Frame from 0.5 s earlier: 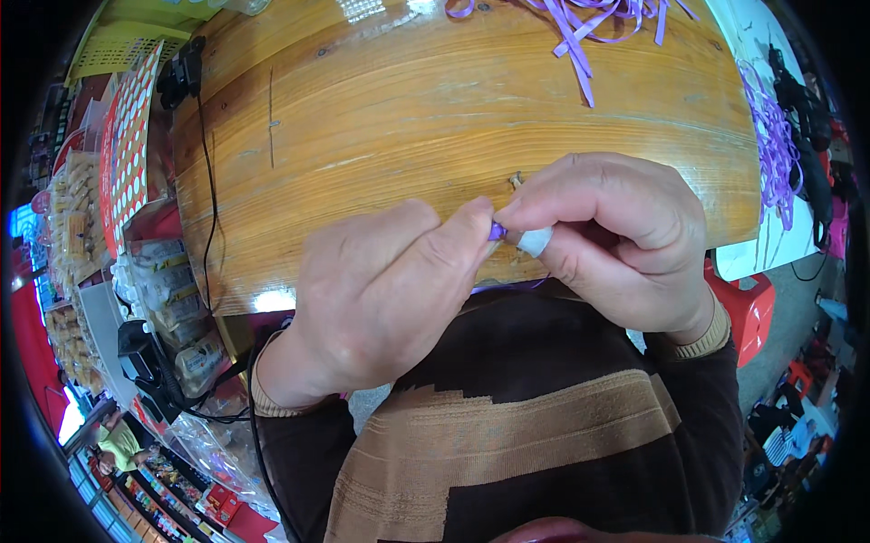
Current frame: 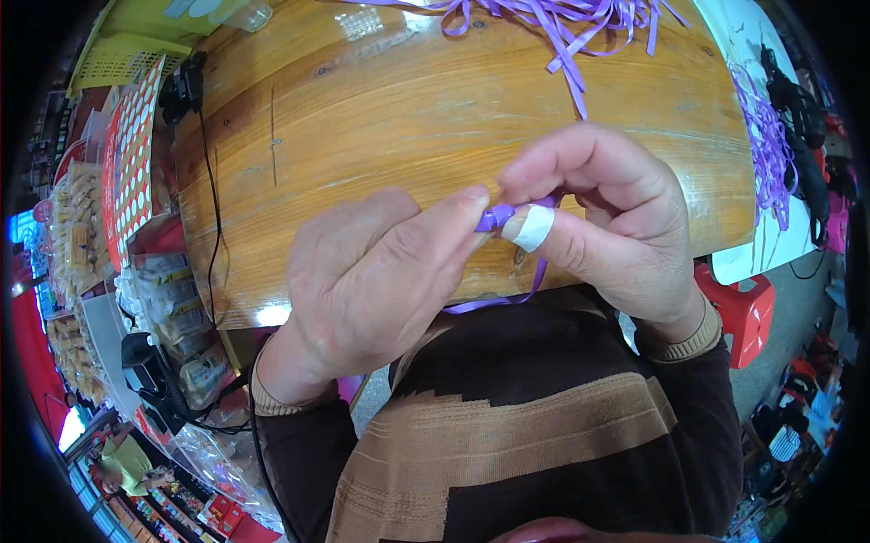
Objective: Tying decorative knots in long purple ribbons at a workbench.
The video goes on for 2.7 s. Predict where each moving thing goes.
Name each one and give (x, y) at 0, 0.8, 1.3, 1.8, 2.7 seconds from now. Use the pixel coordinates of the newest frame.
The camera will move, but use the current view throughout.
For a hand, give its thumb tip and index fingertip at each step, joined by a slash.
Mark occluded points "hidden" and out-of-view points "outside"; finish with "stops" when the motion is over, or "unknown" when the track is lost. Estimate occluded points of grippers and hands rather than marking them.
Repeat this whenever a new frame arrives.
knotted purple ribbon: (498, 217) (510, 203) (509, 149) (497, 100) (505, 168)
left hand: (461, 232)/(481, 186) (466, 225)/(485, 171) (463, 180)/(483, 136) (467, 113)/(473, 82) (505, 199)/(472, 169)
right hand: (524, 232)/(513, 195) (520, 217)/(512, 191) (519, 160)/(524, 165) (519, 112)/(507, 105) (525, 138)/(515, 173)

